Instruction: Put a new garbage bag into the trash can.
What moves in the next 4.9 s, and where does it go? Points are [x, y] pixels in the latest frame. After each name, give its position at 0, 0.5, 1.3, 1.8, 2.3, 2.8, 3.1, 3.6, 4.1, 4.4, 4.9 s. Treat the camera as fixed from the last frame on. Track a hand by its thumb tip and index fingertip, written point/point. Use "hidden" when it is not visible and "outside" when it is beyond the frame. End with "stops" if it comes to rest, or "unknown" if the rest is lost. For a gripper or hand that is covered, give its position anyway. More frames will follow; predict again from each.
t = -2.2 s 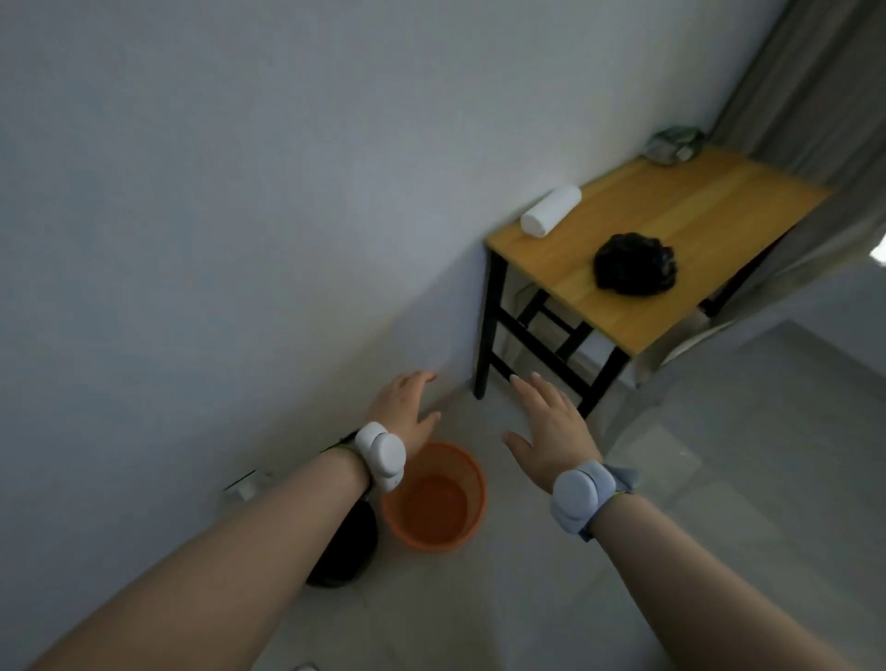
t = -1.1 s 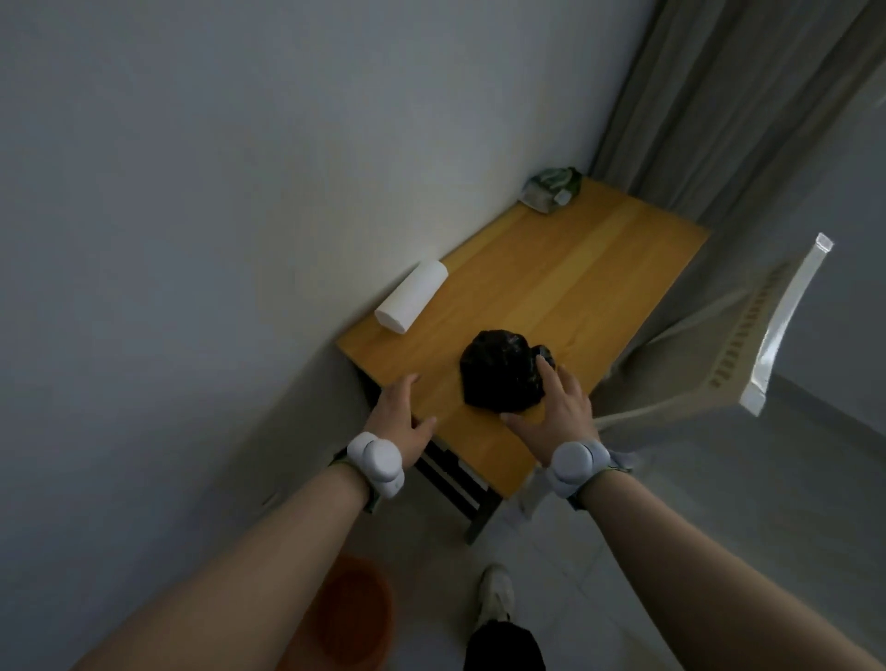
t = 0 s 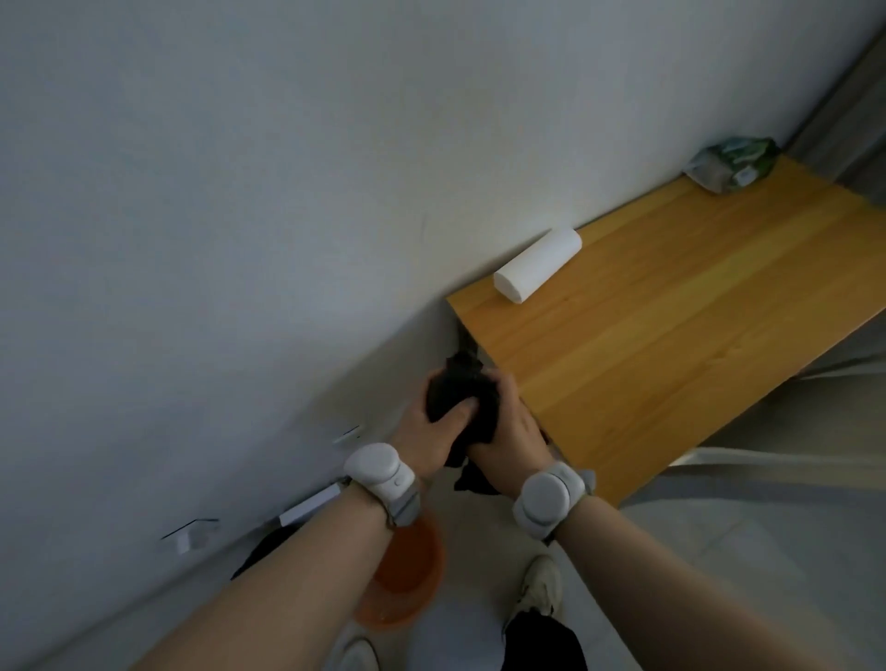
black plastic bin liner: [464, 408] [242, 561] outside [304, 628] [354, 560] [344, 536] [337, 549] [350, 536] [347, 556] stops
left hand: [489, 390]/[468, 366] [214, 543]/[222, 504] [279, 642]/[280, 648] [287, 590]/[281, 598] [332, 537]/[332, 527] [311, 522]/[309, 514] [323, 519]/[318, 516] [323, 521]/[317, 508] [328, 547]/[340, 507] [336, 546]/[347, 528] [327, 520]/[344, 529]
right hand: [466, 420]/[472, 380] [253, 604]/[297, 521] outside [322, 622]/[331, 602] [388, 555]/[378, 561] [398, 541]/[394, 539] [332, 558]/[354, 522] [387, 530]/[384, 526] [360, 538]/[353, 548] [377, 528]/[372, 537] [356, 542]/[356, 538]

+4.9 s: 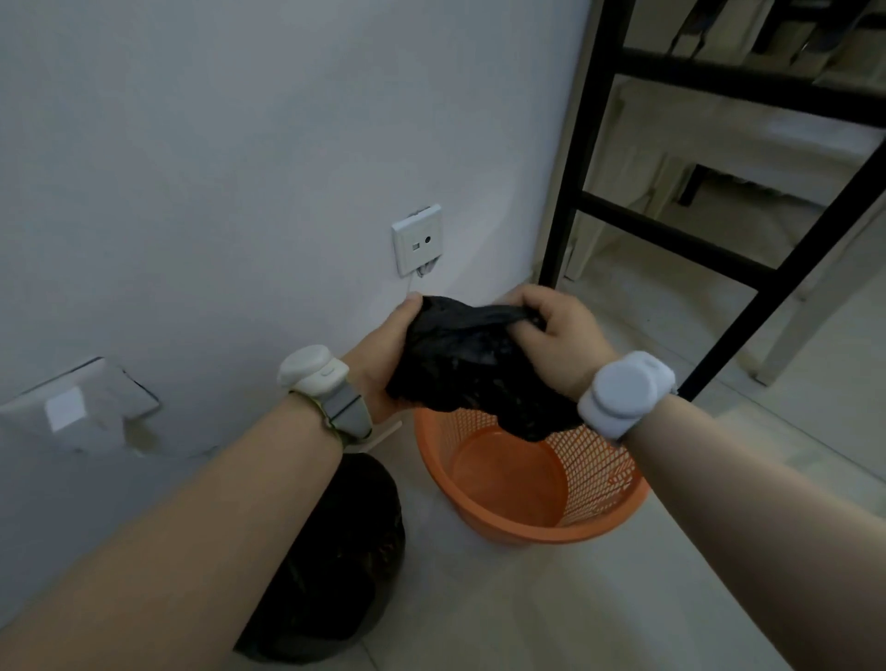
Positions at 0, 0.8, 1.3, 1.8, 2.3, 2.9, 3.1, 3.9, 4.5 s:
black plastic bin liner: [478, 364] [485, 362] [482, 325] [499, 346] [476, 313] [506, 337] [488, 344] [637, 390] [587, 400]
small crumpled black plastic bag: hidden hidden hidden hidden hidden hidden [666, 293] [701, 476] [677, 487]
left hand: [425, 298]/[456, 330] [435, 311]/[436, 321] [413, 304]/[431, 312] [484, 327]/[477, 328] [416, 315]/[416, 302] [460, 307]/[460, 318] [434, 296]/[444, 320] [621, 328]/[619, 333] [579, 278]/[601, 301]
right hand: [503, 315]/[496, 318] [546, 294]/[539, 266] [507, 332]/[510, 294] [494, 331]/[491, 313] [523, 336]/[524, 311] [554, 299]/[567, 283] [656, 276]/[668, 267] [679, 442]/[695, 438] [622, 348]/[622, 345]

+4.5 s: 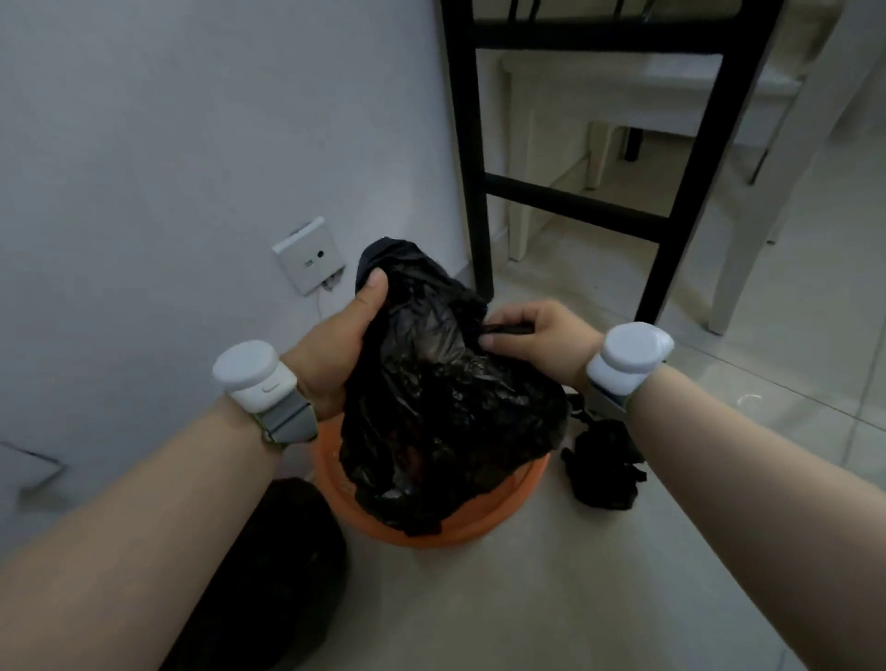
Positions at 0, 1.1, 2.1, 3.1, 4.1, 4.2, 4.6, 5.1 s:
black plastic bin liner: [440, 398] [408, 359] [406, 334] [431, 407] [431, 436] [436, 436] [462, 434] [471, 444]
orange plastic trash can: [432, 477] [432, 477] [432, 477] [432, 477] [432, 477] [432, 477] [475, 479] [484, 494]
left hand: [396, 279]/[434, 296] [298, 312]/[316, 297] [301, 341]/[284, 317] [321, 355]/[309, 340] [382, 372]/[384, 380] [376, 369]/[375, 376] [379, 345]/[371, 353] [381, 369]/[394, 374]
right hand: [479, 338]/[477, 335] [489, 259]/[462, 253] [474, 322]/[495, 280] [510, 297]/[477, 283] [511, 324]/[486, 331] [489, 345]/[486, 349] [497, 330]/[501, 343] [522, 340]/[521, 343]

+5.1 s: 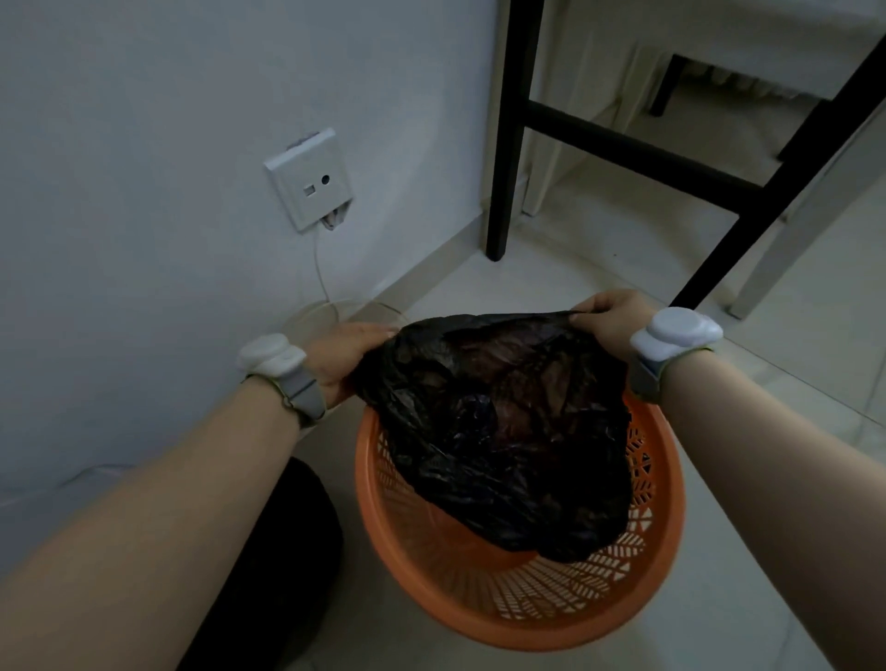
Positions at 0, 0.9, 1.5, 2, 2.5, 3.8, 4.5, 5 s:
black plastic bin liner: [501, 429] [528, 447] [523, 425] [522, 438] [545, 441] [514, 428] stops
orange plastic trash can: [519, 491] [525, 515] [524, 520] [524, 520] [524, 520] [506, 443] [516, 444] [514, 437]
left hand: [397, 334]/[413, 341] [481, 350]/[484, 333] [505, 464]/[501, 466] [534, 449]/[503, 446] [505, 484]/[528, 468] [454, 559]/[427, 532] [394, 514]/[397, 507] [352, 475]/[371, 463]
right hand: [569, 312]/[565, 316] [636, 331]/[630, 323] [684, 384]/[672, 375] [649, 436]/[605, 404] [707, 492]/[673, 483] [533, 568]/[528, 523] [541, 569]/[546, 582] [487, 600]/[501, 579]

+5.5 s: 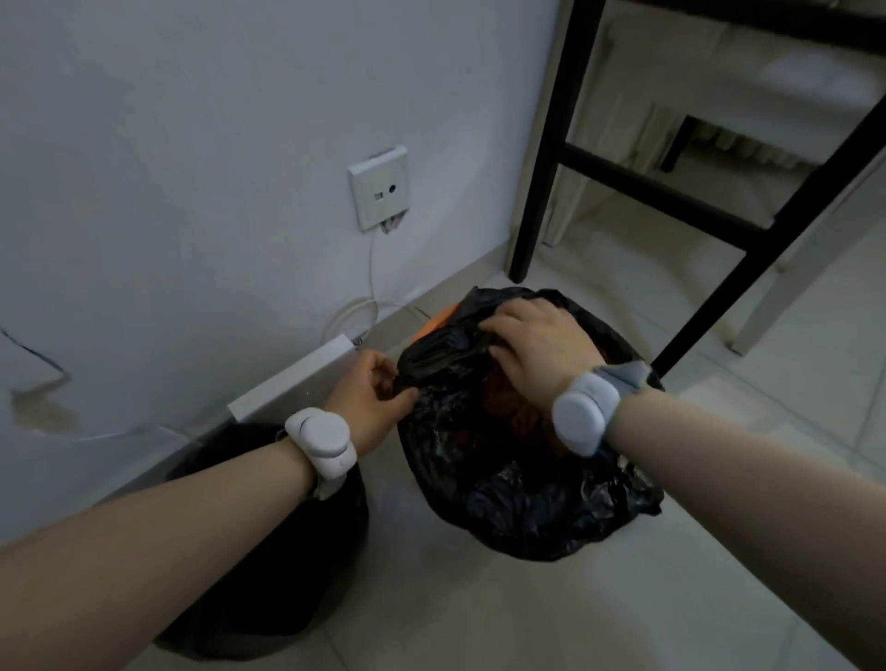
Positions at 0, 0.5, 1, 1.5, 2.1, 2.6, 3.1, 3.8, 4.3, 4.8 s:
black plastic bin liner: [519, 429] [501, 484] [501, 498] [508, 489] [509, 461] [515, 424] [519, 419] [508, 414] [514, 422] [520, 414]
orange plastic trash can: [519, 429] [508, 488] [506, 504] [508, 496] [509, 467] [515, 428] [520, 423] [501, 386] stops
left hand: [419, 387]/[398, 378] [407, 379]/[414, 351] [436, 366]/[445, 342] [455, 344]/[465, 330] [433, 350]/[430, 357] [407, 335]/[405, 343] [447, 503]/[456, 493] [468, 437]/[426, 429] [477, 341]/[470, 284] [434, 342]/[467, 301]
right hand: [490, 341]/[477, 319] [486, 322]/[487, 324] [538, 356]/[541, 360] [569, 355]/[572, 363] [606, 338]/[603, 358] [630, 358]/[625, 346] [551, 533]/[544, 518] [554, 438]/[557, 425] [548, 349]/[550, 292] [598, 360]/[595, 314]

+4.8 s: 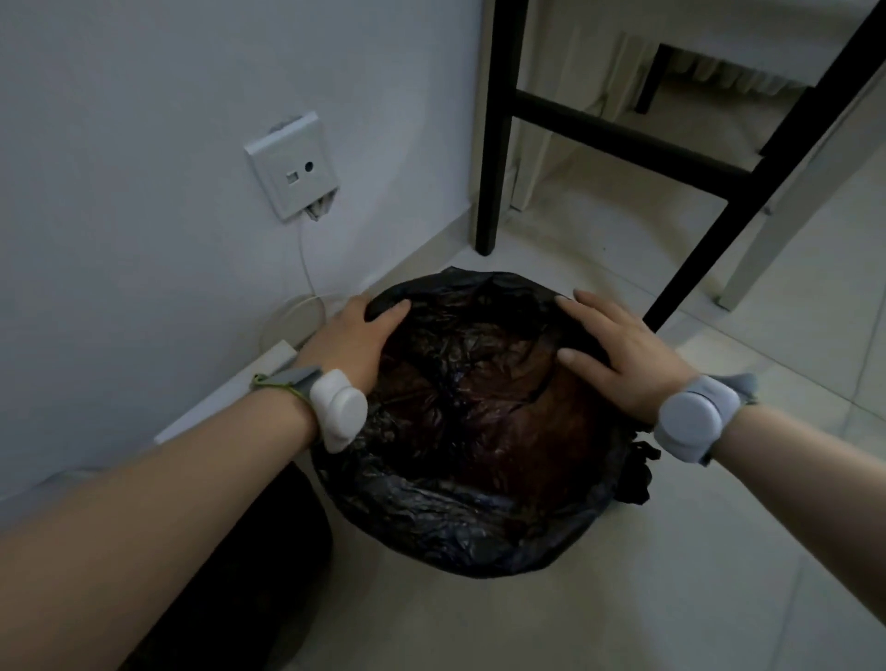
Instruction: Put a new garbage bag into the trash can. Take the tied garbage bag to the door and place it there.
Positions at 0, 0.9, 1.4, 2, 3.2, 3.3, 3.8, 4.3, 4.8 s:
black plastic bin liner: [475, 419] [468, 357] stops
small crumpled black plastic bag: [637, 473] [637, 473] [727, 432] outside hidden hidden hidden hidden hidden
tied full black garbage bag: [249, 581] [249, 581] [249, 581] [249, 581] [205, 595] [199, 589] outside hidden hidden
left hand: [376, 342]/[410, 290] [681, 426]/[684, 361] [633, 426]/[626, 366] outside/[427, 477] [177, 579]/[171, 503] [152, 574]/[167, 533] outside unknown
right hand: [558, 349]/[555, 291] [587, 465]/[590, 373] [595, 451]/[589, 435] outside/[362, 613] [272, 522]/[237, 549] [263, 523]/[236, 544] [64, 460]/[81, 446] unknown

